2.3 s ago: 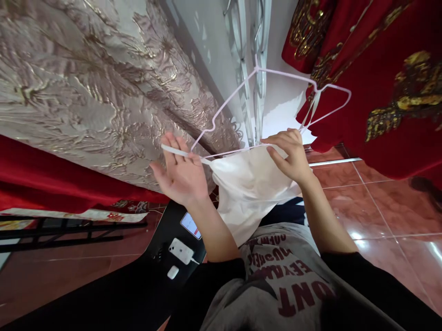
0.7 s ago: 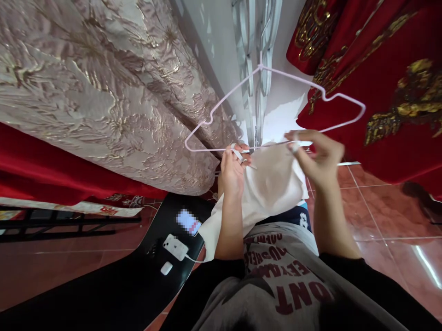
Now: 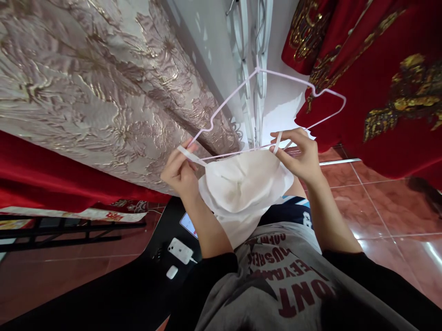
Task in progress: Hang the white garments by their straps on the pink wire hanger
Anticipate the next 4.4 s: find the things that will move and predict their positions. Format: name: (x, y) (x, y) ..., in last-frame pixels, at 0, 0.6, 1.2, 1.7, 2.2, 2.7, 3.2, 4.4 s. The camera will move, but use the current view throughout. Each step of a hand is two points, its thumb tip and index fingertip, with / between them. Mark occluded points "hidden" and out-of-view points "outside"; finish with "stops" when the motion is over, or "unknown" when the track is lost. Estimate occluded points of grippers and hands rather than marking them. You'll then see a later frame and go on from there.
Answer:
white garment with thin straps: (245, 191) (253, 190) (261, 186) (268, 182) (269, 185) (260, 187) (259, 190) (261, 186)
left hand: (185, 155)/(190, 147) (205, 125)/(208, 137) (201, 153)/(208, 157) (201, 154)/(207, 159) (205, 152)/(209, 158) (203, 155)/(209, 159) (235, 155)/(236, 153) (223, 152)/(224, 157)
right hand: (268, 148)/(270, 143) (267, 150)/(268, 148) (326, 134)/(337, 117) (343, 96)/(339, 94) (339, 85)/(336, 84) (318, 111)/(312, 105) (259, 147)/(252, 145) (286, 146)/(287, 146)

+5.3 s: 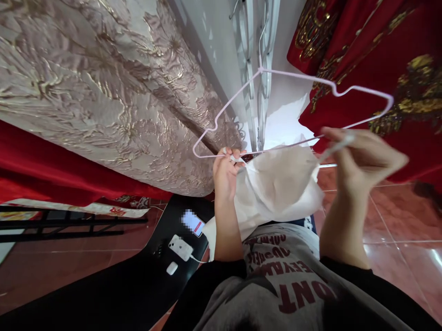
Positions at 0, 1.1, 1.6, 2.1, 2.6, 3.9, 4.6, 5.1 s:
pink wire hanger: (268, 109) (266, 108) (266, 109) (263, 110) (264, 110) (257, 112) (253, 110) (260, 110)
white garment with thin straps: (273, 188) (252, 192) (253, 191) (252, 190) (266, 185) (249, 190) (260, 186) (262, 187)
left hand: (231, 151)/(229, 155) (196, 165)/(185, 154) (215, 139)/(219, 139) (210, 147)/(206, 144) (213, 152)/(216, 153) (171, 146)/(184, 131) (227, 147)/(230, 152) (226, 148)/(230, 153)

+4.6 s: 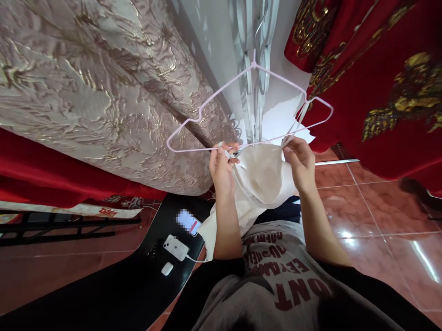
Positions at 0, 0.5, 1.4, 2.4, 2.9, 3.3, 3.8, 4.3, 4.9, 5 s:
pink wire hanger: (251, 105) (259, 105) (265, 106) (263, 105) (265, 105) (265, 104) (261, 104) (263, 105) stops
white garment with thin straps: (258, 184) (260, 185) (271, 183) (243, 191) (251, 189) (256, 189) (267, 181) (267, 181) (264, 183) (261, 184)
left hand: (224, 144)/(227, 149) (223, 144)/(227, 150) (229, 145)/(233, 150) (178, 156)/(170, 150) (198, 124)/(202, 134) (203, 147)/(207, 153) (196, 145)/(197, 151) (201, 144)/(200, 150) (206, 144)/(202, 149) (207, 144)/(202, 149)
right hand: (286, 148)/(290, 138) (311, 117)/(310, 87) (342, 150)/(347, 135) (273, 151)/(269, 140) (274, 151)/(270, 141) (296, 144)/(299, 125) (328, 99)/(321, 104) (326, 98)/(332, 100) (305, 109)/(322, 82) (292, 123)/(298, 97)

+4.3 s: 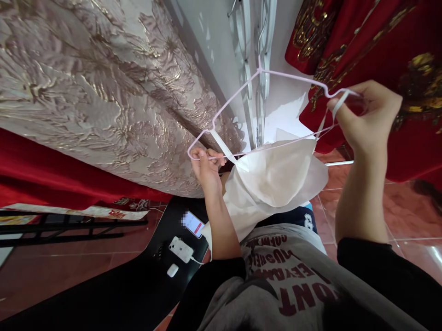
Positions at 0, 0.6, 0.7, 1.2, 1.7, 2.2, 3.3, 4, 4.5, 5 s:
white garment with thin straps: (269, 184) (266, 186) (263, 187) (259, 188) (250, 188) (258, 187) (280, 183) (252, 188) (258, 190) (262, 186)
left hand: (204, 149)/(204, 154) (209, 149)/(205, 153) (209, 149)/(205, 153) (231, 158)/(232, 157) (187, 153)/(177, 142) (208, 151)/(217, 154) (213, 146)/(219, 152) (192, 167)/(191, 161) (225, 136)/(223, 139) (213, 153)/(220, 154)
right hand: (327, 101)/(333, 102) (306, 113)/(322, 86) (293, 126)/(297, 102) (262, 148)/(258, 145) (266, 147)/(266, 150) (291, 139)/(292, 124) (435, 118)/outside (273, 145)/(266, 145) (276, 148)/(271, 149) (272, 150)/(268, 145)

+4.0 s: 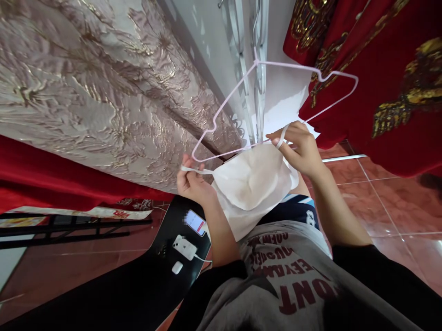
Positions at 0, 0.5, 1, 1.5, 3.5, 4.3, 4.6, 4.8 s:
white garment with thin straps: (251, 187) (257, 189) (261, 184) (271, 179) (251, 189) (256, 188) (255, 195) (253, 195)
left hand: (190, 166)/(189, 161) (222, 135)/(220, 137) (210, 152)/(218, 152) (204, 147)/(213, 153) unknown
right hand: (271, 141)/(264, 142) (274, 145)/(270, 146) (270, 147)/(266, 142) (352, 89)/(353, 84) (259, 149)/(253, 141) (259, 152)/(254, 141) (262, 151)/(256, 147) (264, 153)/(256, 147)

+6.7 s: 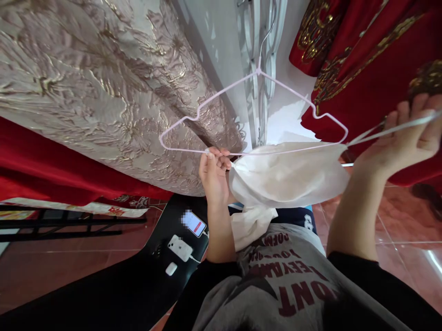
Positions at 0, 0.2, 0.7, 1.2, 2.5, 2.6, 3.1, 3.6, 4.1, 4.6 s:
pink wire hanger: (257, 112) (266, 111) (269, 110) (266, 110) (263, 113) (266, 114) (265, 113) (267, 114) (266, 109) (268, 110)
white garment with thin straps: (278, 184) (286, 186) (259, 190) (252, 193) (271, 185) (267, 186) (270, 185) (267, 189) (259, 191) (259, 193)
left hand: (213, 150)/(220, 158) (220, 149)/(227, 157) (205, 161)/(207, 150) (201, 139)/(192, 126) (198, 143)/(204, 151) (197, 143)/(205, 151) (201, 143)/(206, 151) (205, 143)/(210, 152) (214, 149)/(220, 152) (193, 156)/(212, 151)
right hand: (424, 106)/(434, 100) outside/(416, 130) (285, 143)/(276, 145) (277, 153)/(277, 153) (363, 102)/(352, 108) (360, 98)/(346, 106) (352, 120)/(351, 114) (330, 115)/(342, 109) (263, 153)/(256, 146) (266, 152)/(258, 151)

